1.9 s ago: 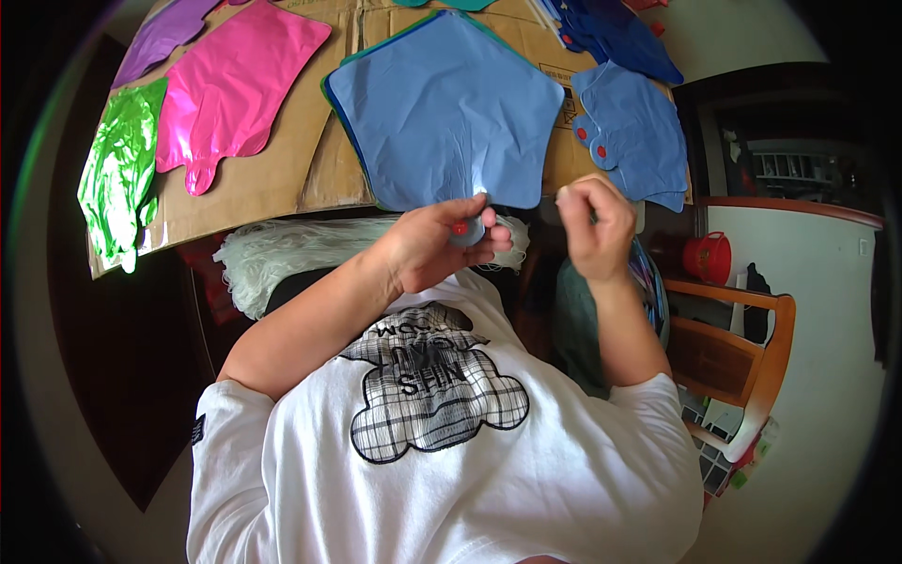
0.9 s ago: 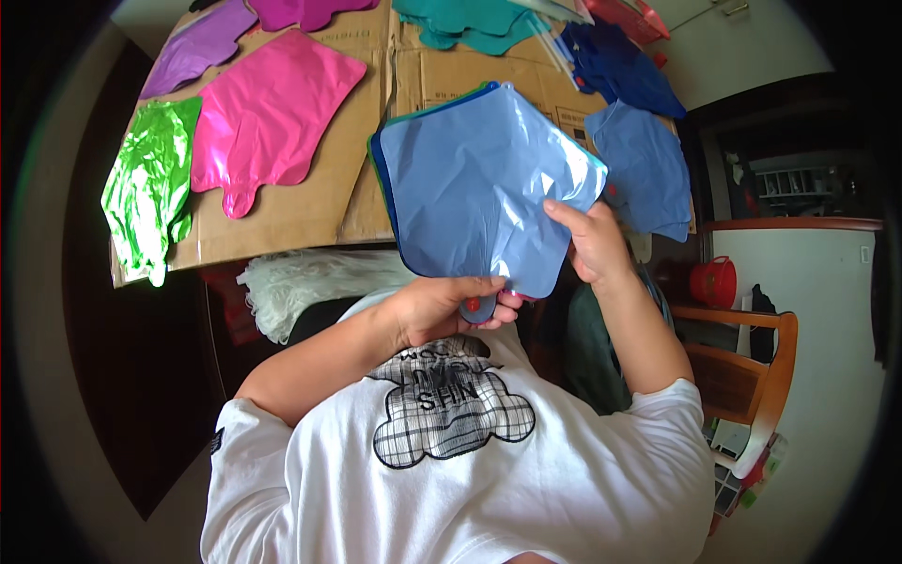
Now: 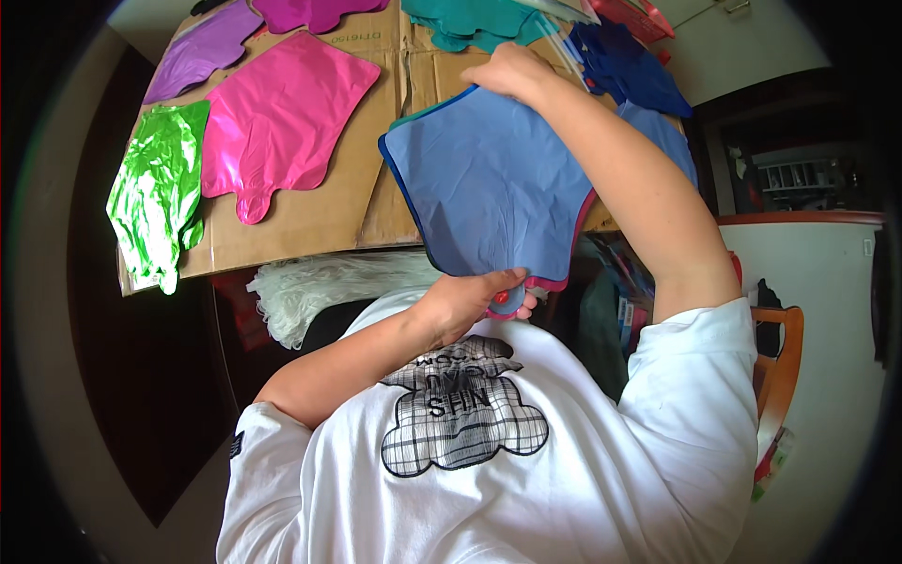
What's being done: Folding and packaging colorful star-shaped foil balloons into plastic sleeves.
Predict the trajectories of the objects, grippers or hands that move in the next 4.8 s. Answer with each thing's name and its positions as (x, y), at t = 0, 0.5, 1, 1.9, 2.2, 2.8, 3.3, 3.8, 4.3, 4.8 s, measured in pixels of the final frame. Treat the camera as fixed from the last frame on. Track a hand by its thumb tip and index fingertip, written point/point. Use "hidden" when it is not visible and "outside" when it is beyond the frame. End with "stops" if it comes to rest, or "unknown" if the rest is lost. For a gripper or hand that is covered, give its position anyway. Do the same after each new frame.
stack of multicolored star foil balloons: (490, 188) (498, 182) (499, 177) (493, 177) (499, 174) (501, 177) (511, 178) (508, 172) (501, 173) (501, 175)
left hand: (521, 269)/(531, 283) (522, 268)/(525, 281) (518, 251)/(520, 267) (515, 257)/(525, 269) (513, 257)/(519, 270) (523, 265)/(531, 278) (520, 263)/(525, 278) (522, 266)/(523, 278) (517, 261)/(521, 276) (524, 264)/(531, 276)
right hand: (479, 73)/(501, 77) (487, 75)/(493, 85) (499, 85)/(491, 79) (500, 86)/(485, 79) (500, 76)/(491, 68) (505, 66)/(504, 74) (492, 69)/(497, 70) (521, 80)/(516, 86) (503, 71)/(502, 78) (511, 70)/(513, 78)

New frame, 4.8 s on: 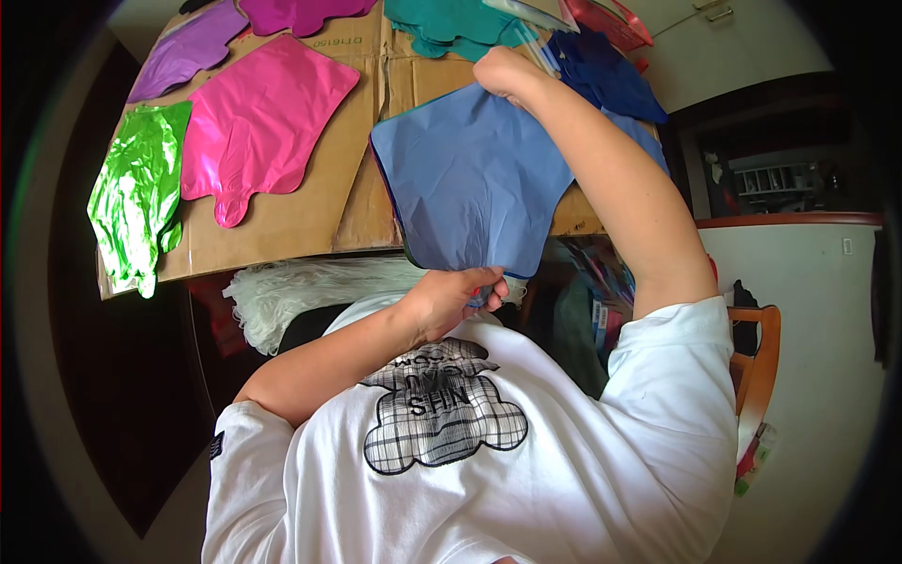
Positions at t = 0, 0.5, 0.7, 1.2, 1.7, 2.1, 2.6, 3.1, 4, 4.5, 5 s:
left hand: (495, 267)/(503, 279) (496, 269)/(506, 281) (495, 268)/(505, 279) (494, 267)/(505, 281) (483, 261)/(491, 276) (485, 267)/(490, 280) (491, 266)/(498, 283) (494, 266)/(501, 280) (474, 255)/(489, 269) (491, 260)/(497, 274) (489, 261)/(494, 273)
right hand: (485, 77)/(486, 84) (474, 76)/(469, 82) (470, 78)/(467, 82) (463, 74)/(471, 83) (493, 87)/(479, 80) (491, 86)/(479, 85) (475, 73)/(477, 82) (476, 75)/(482, 83) (490, 95)/(485, 91) (490, 90)/(485, 90) (484, 88)/(480, 87)

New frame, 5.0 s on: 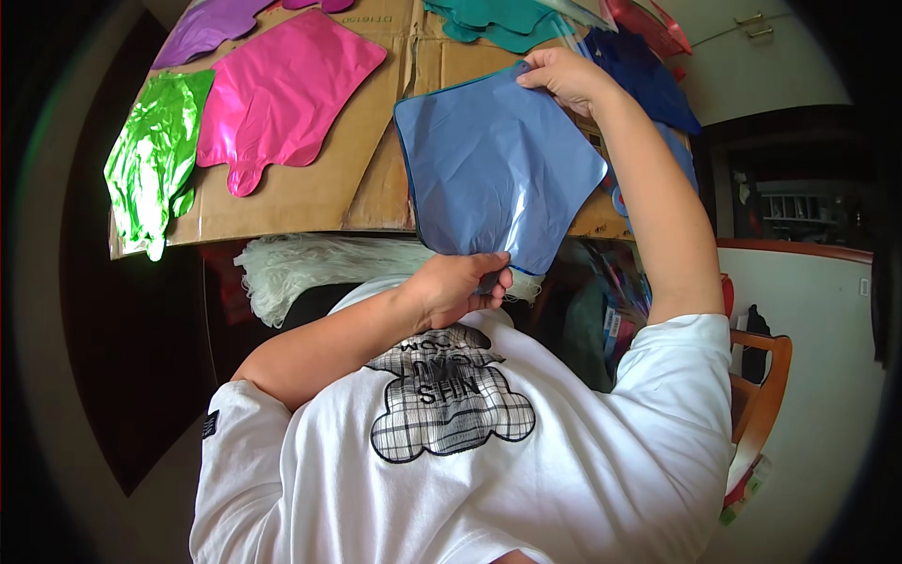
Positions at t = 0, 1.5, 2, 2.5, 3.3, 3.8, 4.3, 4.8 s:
left hand: (504, 255)/(509, 268) (496, 239)/(497, 251) (496, 237)/(497, 254) (498, 244)/(501, 259) (506, 253)/(511, 265) (501, 248)/(507, 264) (496, 234)/(508, 250) (501, 242)/(510, 253)
right hand: (516, 77)/(512, 76) (515, 68)/(513, 69) (503, 60)/(503, 62) (479, 53)/(502, 67) (487, 59)/(493, 62) (510, 63)/(505, 62) (515, 68)/(520, 73) (512, 63)/(515, 63)

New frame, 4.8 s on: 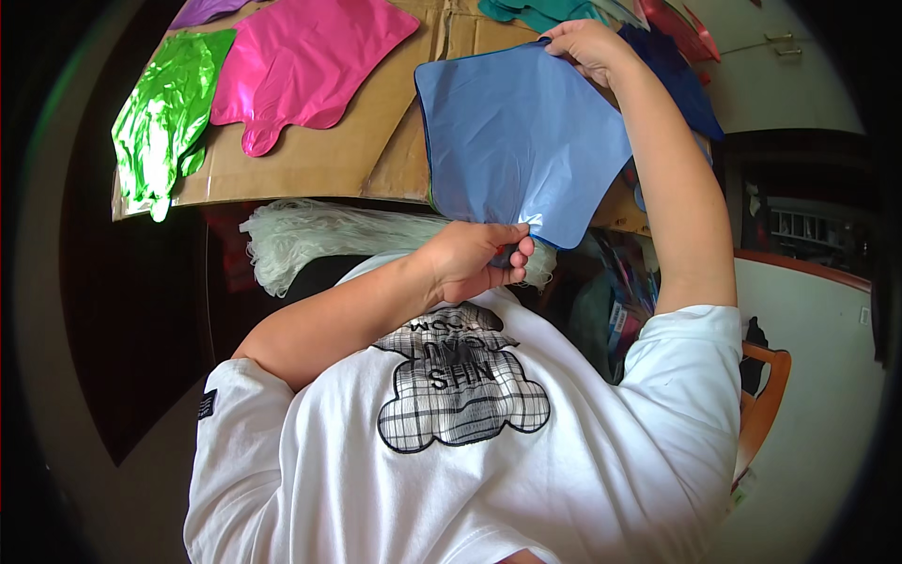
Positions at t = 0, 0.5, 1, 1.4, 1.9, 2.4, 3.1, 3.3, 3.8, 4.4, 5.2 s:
stack of multicolored star foil balloons: (519, 141) (523, 160) (526, 143) (514, 135) (524, 139) (523, 142) (527, 147) (521, 145) (528, 142) (529, 150) (502, 139)
left hand: (523, 225)/(531, 237) (529, 228)/(533, 241) (527, 222)/(529, 237) (520, 220)/(522, 233) (512, 224)/(514, 237) (512, 222)/(516, 237) (451, 177)/(447, 170) (461, 133)/(472, 103) (469, 171)/(495, 93) (465, 174)/(494, 93) (469, 173)/(494, 75)
right hand: (546, 48)/(548, 49) (461, 111)/(419, 111) (458, 86)/(449, 91) (478, 92)/(468, 92) (520, 121)/(511, 111) (516, 120)/(508, 113) (515, 124)/(500, 113) (512, 125)/(497, 114) (579, 116)/(581, 107) (596, 180)/(571, 198) (486, 124)/(502, 122)

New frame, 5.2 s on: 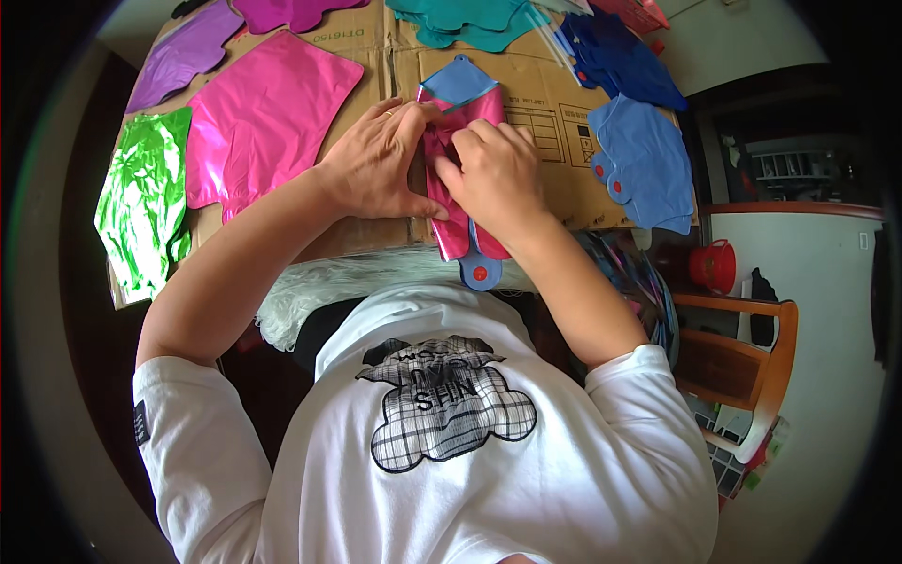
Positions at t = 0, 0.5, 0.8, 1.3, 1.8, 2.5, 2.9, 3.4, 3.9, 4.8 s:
stack of multicolored star foil balloons: (465, 169) (466, 170) (464, 168) (465, 169) (467, 170) (468, 167) (479, 139) (489, 152) (483, 136) (486, 211)
left hand: (441, 209)/(444, 108) (442, 208)/(449, 119) (442, 213)/(447, 132) (441, 212)/(449, 132) (441, 214)/(447, 132) (446, 207)/(453, 119) (474, 138)/(480, 138) (470, 148)/(477, 149) (461, 140)/(470, 133) (426, 109)/(475, 113)
right hand: (448, 156)/(463, 151) (459, 160)/(460, 151) (457, 162)/(457, 139) (456, 205)/(481, 118) (532, 146)/(525, 143) (467, 134)/(465, 130) (498, 121)/(486, 115) (519, 176)/(498, 175) (515, 154)/(494, 154) (555, 162)/(534, 166)

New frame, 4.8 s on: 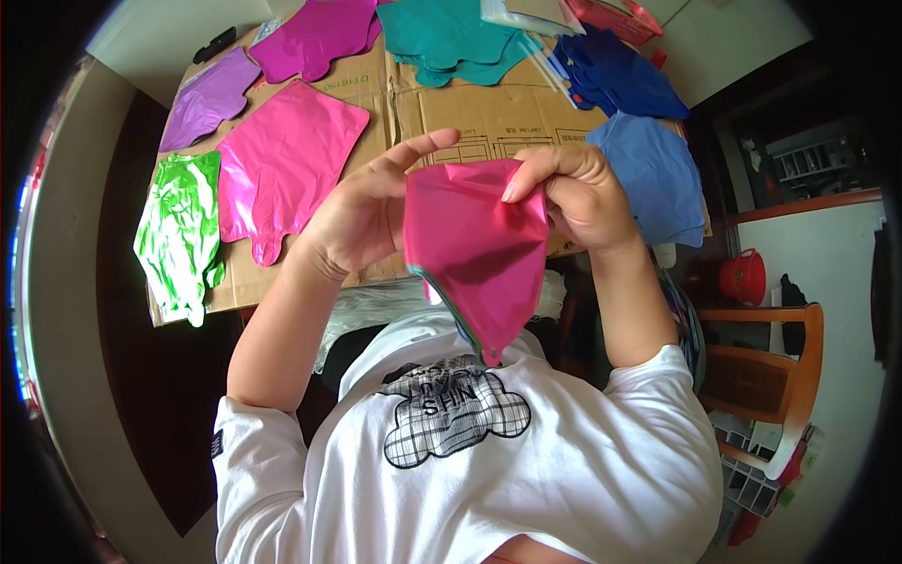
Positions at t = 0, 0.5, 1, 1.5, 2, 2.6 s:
stack of multicolored star foil balloons: (476, 240) (479, 222) (502, 182) (473, 236) (480, 262) (478, 251)
left hand: (411, 155)/(460, 152) (454, 212)/(474, 189) (416, 192)/(440, 182) (446, 215)/(452, 224) (424, 207)/(455, 200) (416, 200)/(442, 194)
right hand: (540, 189)/(514, 195) (551, 199)/(532, 129) (526, 207)/(513, 193) (512, 217)/(513, 241) (528, 217)/(500, 199) (514, 235)/(505, 205)

